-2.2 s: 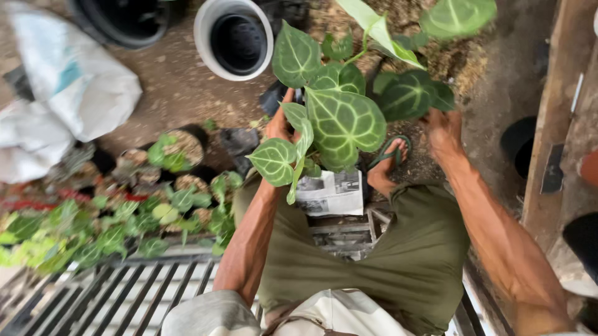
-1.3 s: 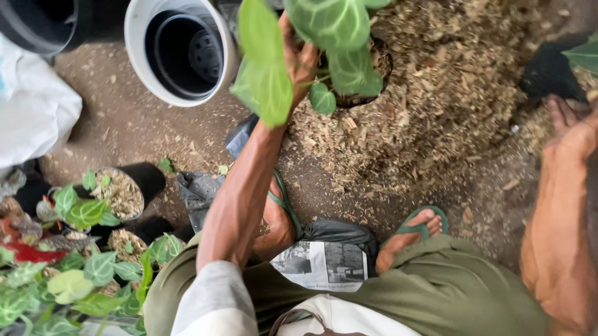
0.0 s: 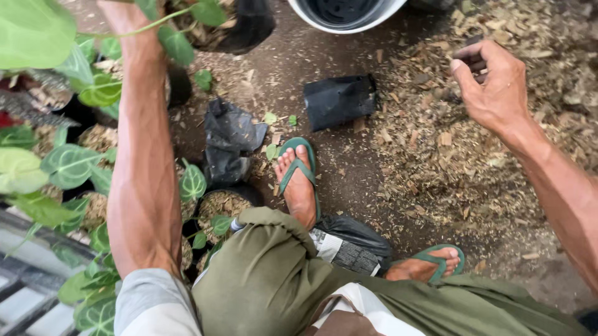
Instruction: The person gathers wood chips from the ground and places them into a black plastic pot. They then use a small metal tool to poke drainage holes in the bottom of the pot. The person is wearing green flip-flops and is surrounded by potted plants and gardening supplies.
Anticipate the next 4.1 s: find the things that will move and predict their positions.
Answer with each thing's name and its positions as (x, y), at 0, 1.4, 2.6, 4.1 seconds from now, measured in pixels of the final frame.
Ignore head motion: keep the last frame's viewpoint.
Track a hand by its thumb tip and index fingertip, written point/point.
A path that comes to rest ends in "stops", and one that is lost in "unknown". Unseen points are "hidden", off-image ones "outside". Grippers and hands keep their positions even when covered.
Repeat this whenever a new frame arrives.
leafy plant in black polybag: (224, 23) (279, 67) stops
pile of wood chips: (486, 131) (486, 131) (475, 166) (473, 157)
left hand: outside (432, 114)/(423, 100) (411, 166)/(392, 141) (457, 170)/(434, 147)
right hand: (458, 64)/(459, 64) (522, 130)/(518, 119) (579, 253)/(594, 250) (517, 216)/(531, 205)

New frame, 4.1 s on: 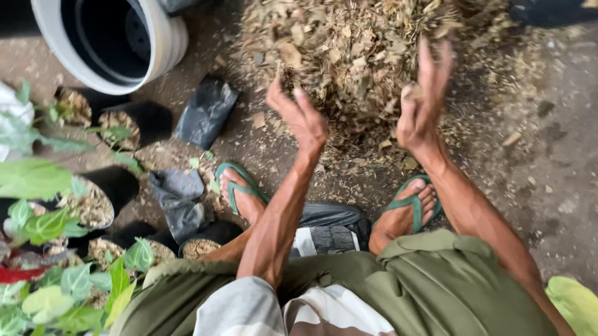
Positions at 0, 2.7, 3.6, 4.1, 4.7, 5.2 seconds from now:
pile of wood chips: (355, 51) (334, 46) (352, 48) (342, 70) (352, 83) (355, 40)
seat covered in black plastic and newspaper: (327, 233) (327, 233) (308, 240) (316, 234) (316, 216) (330, 216)
left hand: (297, 96)/(278, 84) (331, 150)/(316, 138) (326, 230)/(323, 211) (335, 235)/(339, 201) (359, 232)/(361, 230) (363, 137)/(360, 129)
right hand: (405, 93)/(415, 69) (347, 37)/(354, 41) (312, 169)/(297, 157) (345, 139)/(381, 92) (391, 111)/(416, 77) (404, 75)/(420, 70)

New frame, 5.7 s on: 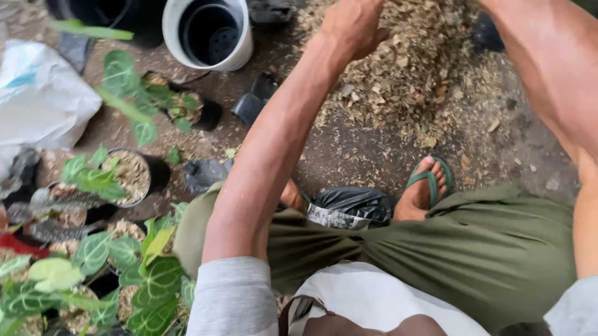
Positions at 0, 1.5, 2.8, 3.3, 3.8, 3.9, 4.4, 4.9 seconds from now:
pile of wood chips: (406, 61) (353, 51) (366, 65) (378, 56) (367, 34) (366, 27) stops
left hand: (390, 34)/(372, 11) (419, 123)/(431, 121) unknown
right hand: (451, 24)/(466, 18) (468, 46)/(470, 51) (446, 57)/(466, 36) (431, 35)/(435, 11) (382, 9)/(387, 9) (380, 0)/(384, 3) outside outside

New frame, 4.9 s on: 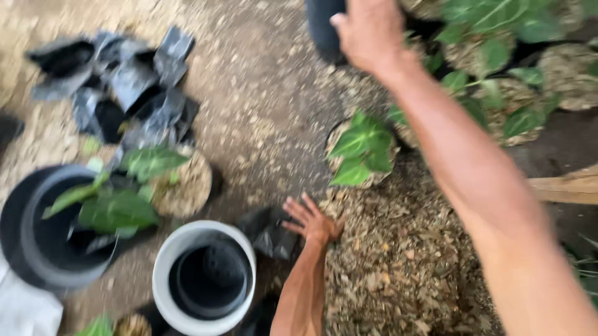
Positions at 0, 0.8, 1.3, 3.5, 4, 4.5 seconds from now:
black plastic pot: hidden (319, 2) (236, 88) (290, 255) outside outside
stack of black plastic pots: (327, 30) (313, 42) (235, 135) outside stops
left hand: (348, 214)/(299, 194) (348, 211)/(300, 196) (348, 195)/(304, 185) (192, 221)/(217, 229) (302, 288)/(330, 253) outside
right hand: (326, 21)/outside (315, 25)/(336, 31) (240, 127)/(253, 123) (329, 316)/(389, 238) outside outside

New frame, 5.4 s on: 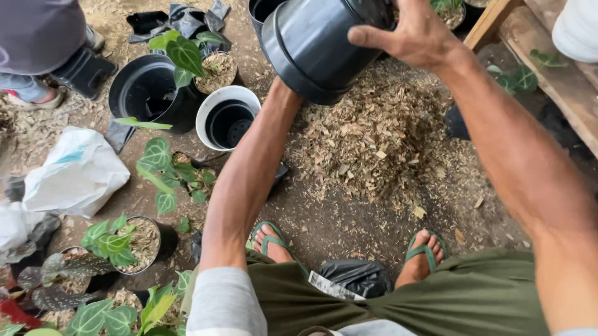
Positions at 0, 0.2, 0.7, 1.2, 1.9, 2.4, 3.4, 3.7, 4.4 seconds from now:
black plastic pot: (325, 45) (297, 42) (304, 44) (292, 48) (306, 55) (310, 57) (311, 62) (306, 62) (310, 74)
left hand: (308, 5)/(339, 8) (281, 22)/(306, 26) (290, 31)/(312, 33) (278, 35)/(300, 35) (288, 43)/(307, 43) (291, 45)/(308, 46) (299, 47)/(312, 47) (290, 52)/(302, 52) (266, 48)/(296, 49)
right hand: (351, 49)/outside (324, 43)/outside (338, 69)/outside (337, 81)/outside (353, 14)/(353, 8) (348, 8)/(355, 12) (348, 7)/(362, 22) (349, 21)/(359, 38) (350, 29)/(362, 45)

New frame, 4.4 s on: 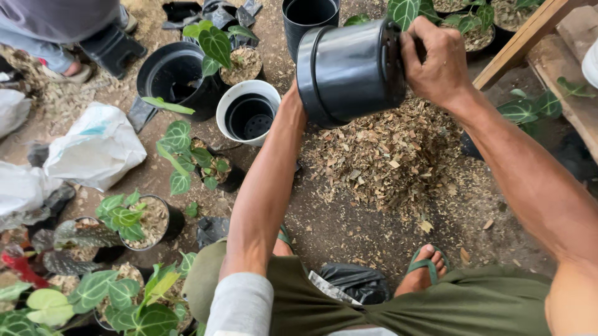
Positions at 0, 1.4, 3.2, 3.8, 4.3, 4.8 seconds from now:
black plastic pot: (350, 73) (353, 68) (378, 64) (368, 66) (371, 65) (360, 60)
left hand: (310, 39)/(339, 45) (326, 52)/(345, 59) (350, 34)/(353, 48) (338, 34)/(341, 40) (334, 33)/(343, 42) (317, 30)/(361, 41)
right hand: (402, 33)/(410, 51) (398, 51)/(408, 59) unknown

